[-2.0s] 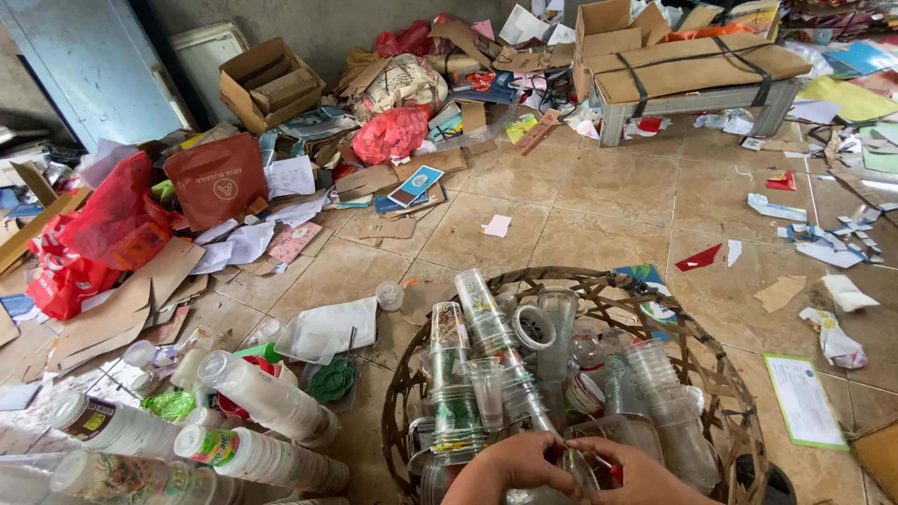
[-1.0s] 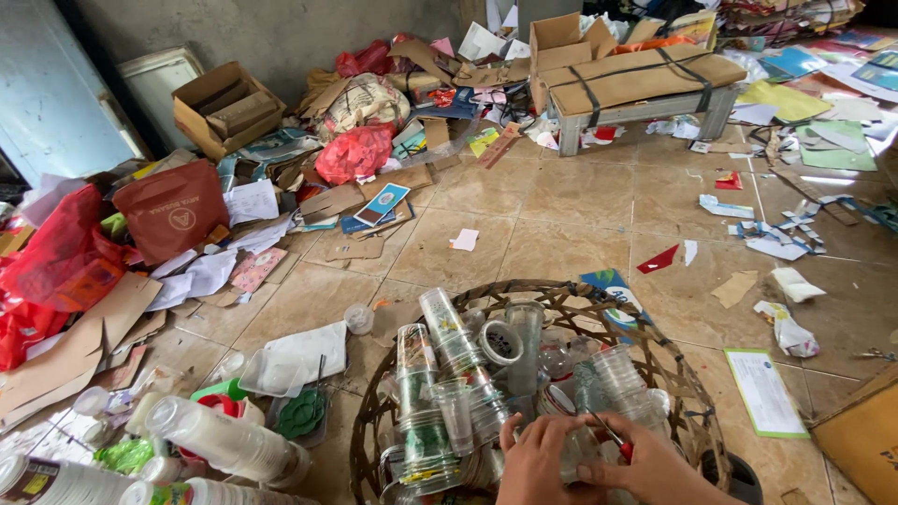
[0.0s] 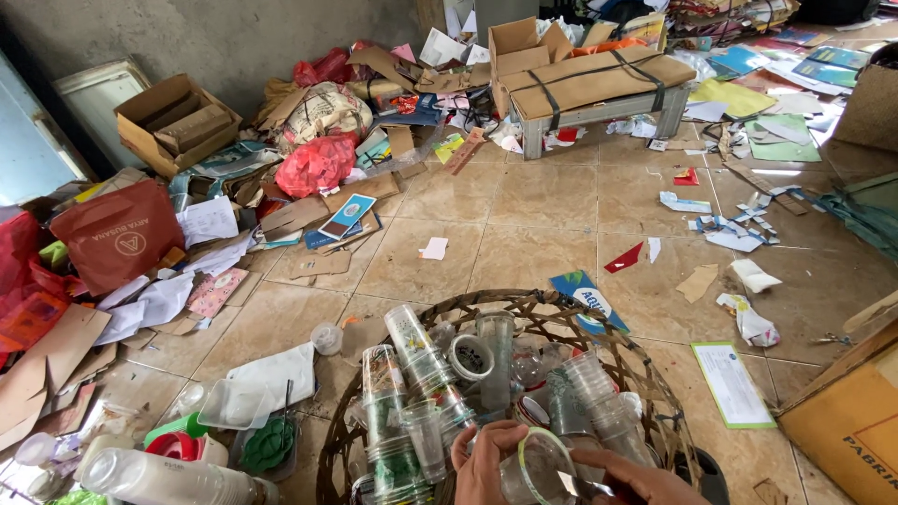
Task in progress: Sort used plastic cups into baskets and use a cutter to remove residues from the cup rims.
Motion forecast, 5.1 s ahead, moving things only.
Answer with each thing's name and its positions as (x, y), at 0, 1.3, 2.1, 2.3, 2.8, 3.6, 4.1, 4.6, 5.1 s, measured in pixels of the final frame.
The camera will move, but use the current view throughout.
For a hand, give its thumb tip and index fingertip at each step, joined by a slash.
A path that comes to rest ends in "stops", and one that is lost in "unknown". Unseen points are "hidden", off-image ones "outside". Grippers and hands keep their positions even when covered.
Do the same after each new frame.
red-handled cutter: (595, 487) (589, 463) (588, 482) (587, 483) (589, 478) (586, 482) (584, 482) (581, 471) (569, 463)
left hand: (539, 461)/(526, 435) (550, 474)/(544, 442) (576, 500)/(533, 425) (572, 495)/(532, 427) outside/(533, 430) (547, 491)/(533, 441) outside/(529, 433) outside/(529, 436) (577, 504)/(525, 435)
right hand: (605, 500)/(574, 458) (595, 481)/(575, 454) (598, 497)/(570, 476) (599, 495)/(573, 480) (597, 489)/(564, 464) (593, 494)/(570, 476) (596, 498)/(561, 469) (599, 489)/(556, 452) (588, 482)/(555, 455)

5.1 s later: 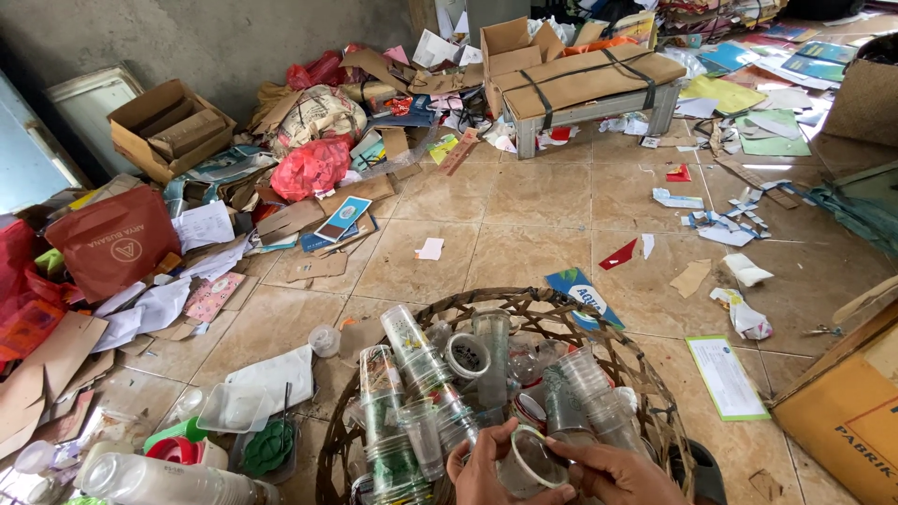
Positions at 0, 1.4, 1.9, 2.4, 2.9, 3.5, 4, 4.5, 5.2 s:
clear plastic cup with green rim residue: (530, 463) (537, 474) (544, 468) (524, 443) (518, 445) (533, 482) stops
red-handled cutter: (564, 457) (580, 465) (629, 488) (595, 479) (565, 470) (582, 492) hidden hidden hidden
left hand: (572, 497)/(520, 430) (541, 493)/(531, 438) (542, 492)/(533, 433) (532, 473)/(502, 408) (542, 478)/(501, 401) (504, 449)/(539, 446) (508, 449)/(547, 461) stops
right hand: (583, 475)/(550, 449) (584, 479)/(561, 461) (596, 451)/(559, 428) (597, 464)/(565, 421) (576, 480)/(556, 427) (600, 486)/(561, 473) (598, 494)/(562, 487) stops

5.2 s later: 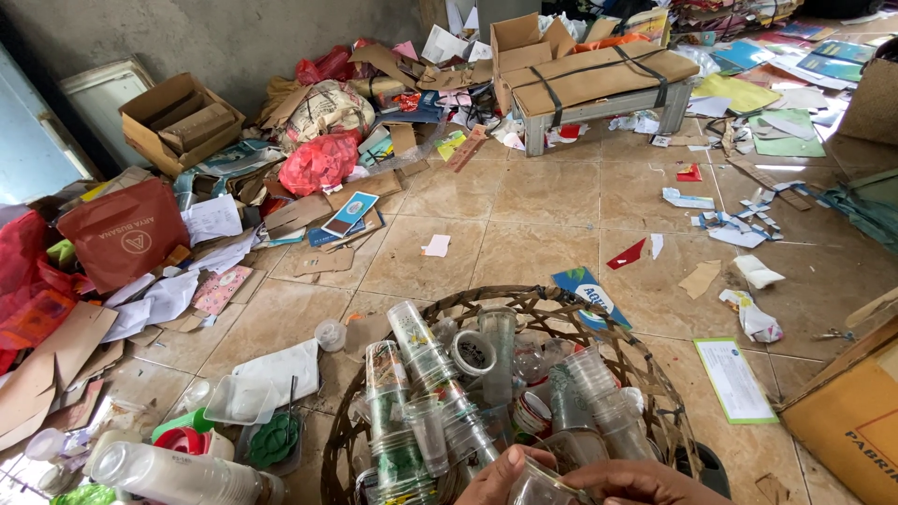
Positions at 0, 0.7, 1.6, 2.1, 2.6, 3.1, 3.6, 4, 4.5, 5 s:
clear plastic cup with green rim residue: (540, 487) (541, 487) (541, 473) (527, 455) (532, 461) stops
left hand: (512, 445)/(552, 461) (511, 447)/(551, 466) (524, 461)/(542, 440) (537, 483)/(519, 411) (552, 498)/(519, 419) (546, 497)/(526, 421) (542, 490)/(530, 422) stops
right hand: (606, 497)/(567, 487) (608, 499)/(568, 490) (609, 488)/(570, 464) (597, 491)/(564, 440) (590, 477)/(562, 438) (585, 486)/(556, 443) (593, 484)/(560, 442) (589, 486)/(560, 447) (593, 486)/(562, 445) (589, 485)/(558, 455)

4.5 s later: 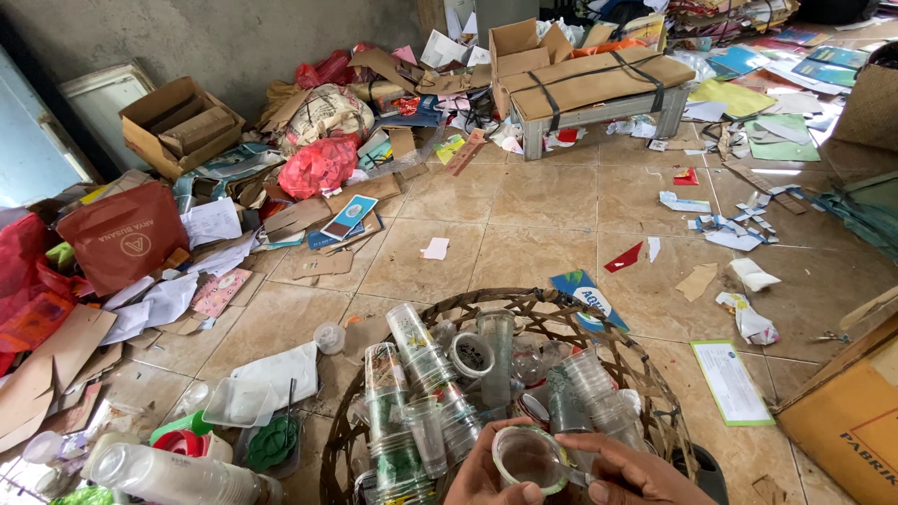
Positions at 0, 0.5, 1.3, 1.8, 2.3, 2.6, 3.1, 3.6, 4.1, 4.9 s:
clear plastic cup with green rim residue: (529, 462) (528, 463) (534, 473) (537, 482) (536, 481) (531, 480) (534, 483) (542, 484) (531, 474) (532, 474)
red-handled cutter: (575, 476) (576, 472) (582, 492) (585, 490) (574, 464) (576, 489) (578, 491) (563, 455) (608, 443) (606, 420)
left hand: (536, 483)/(529, 422) (535, 486)/(529, 422) (514, 461)/(548, 445) (527, 462)/(543, 453) (530, 476)/(543, 451) (521, 463)/(541, 448) (520, 464)/(546, 456) (535, 486)/(551, 461) (495, 435)/(529, 434) (553, 491)/(529, 437)
right hand: (592, 486)/(561, 446) (587, 485)/(557, 455) (596, 504)/(562, 482) (590, 497)/(560, 480) (595, 469)/(569, 454) (595, 496)/(558, 463) (593, 498)/(562, 483) (585, 470)/(563, 452) (588, 443)/(573, 448) (588, 431)/(585, 442)

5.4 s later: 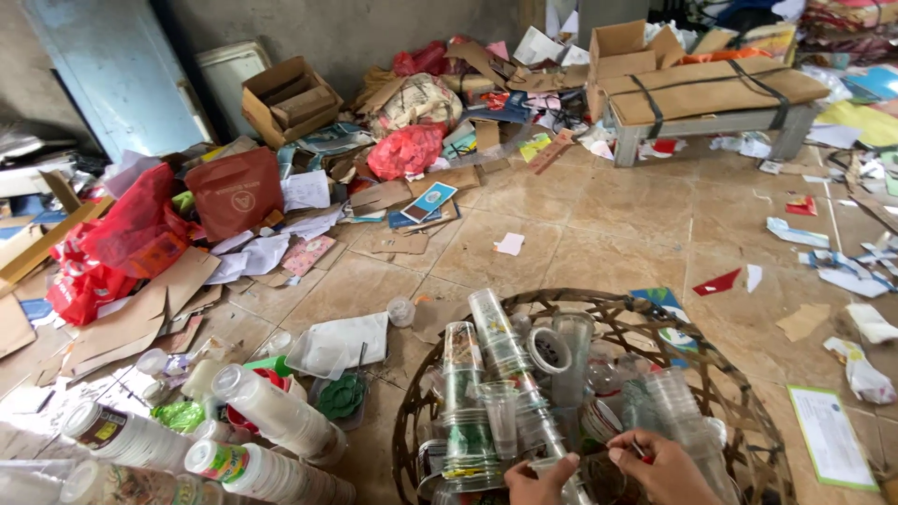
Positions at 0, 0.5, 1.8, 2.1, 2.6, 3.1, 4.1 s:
clear plastic cup with green rim residue: (551, 478) (534, 481) (506, 406) (505, 401) (491, 410) stops
red-handled cutter: (638, 449) (519, 406) (530, 384) (527, 382) (579, 409) (647, 476) hidden
left hand: (567, 452)/(527, 472) (554, 451)/(512, 469) (528, 424)/(482, 403) (511, 422)/(496, 413) unknown
right hand: (617, 451)/(612, 452) (512, 417)/(507, 391) (515, 391)/(521, 392) (515, 389)/(520, 382) (568, 420)/(564, 408) (624, 486)/(619, 478) (610, 491)/(600, 491)

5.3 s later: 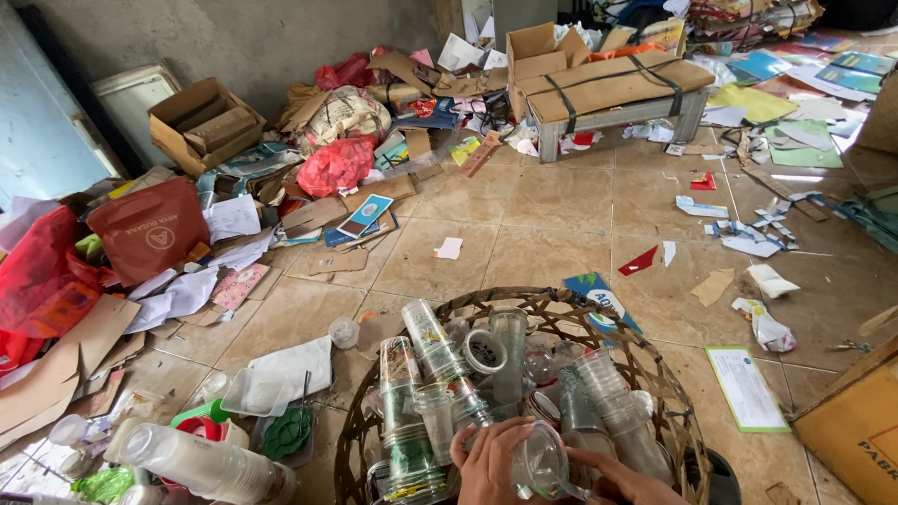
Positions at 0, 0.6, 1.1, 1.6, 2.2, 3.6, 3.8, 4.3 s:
red-handled cutter: (581, 492) (588, 486) (579, 470) (568, 465) (573, 460) (572, 456) stops
clear plastic cup: (539, 462) (543, 478) (544, 479) (531, 439) (526, 443) (524, 446) (529, 449) (532, 450)
left hand: (561, 480)/(530, 433) (555, 502)/(533, 447) outside/(535, 442) (558, 470)/(510, 415) (557, 467)/(501, 428) (552, 475)/(507, 425) stops
right hand: (591, 499)/(566, 455) (591, 496)/(566, 469) (589, 483)/(568, 462) (581, 476)/(564, 425) (571, 467)/(555, 421) (575, 459)/(551, 421) stops

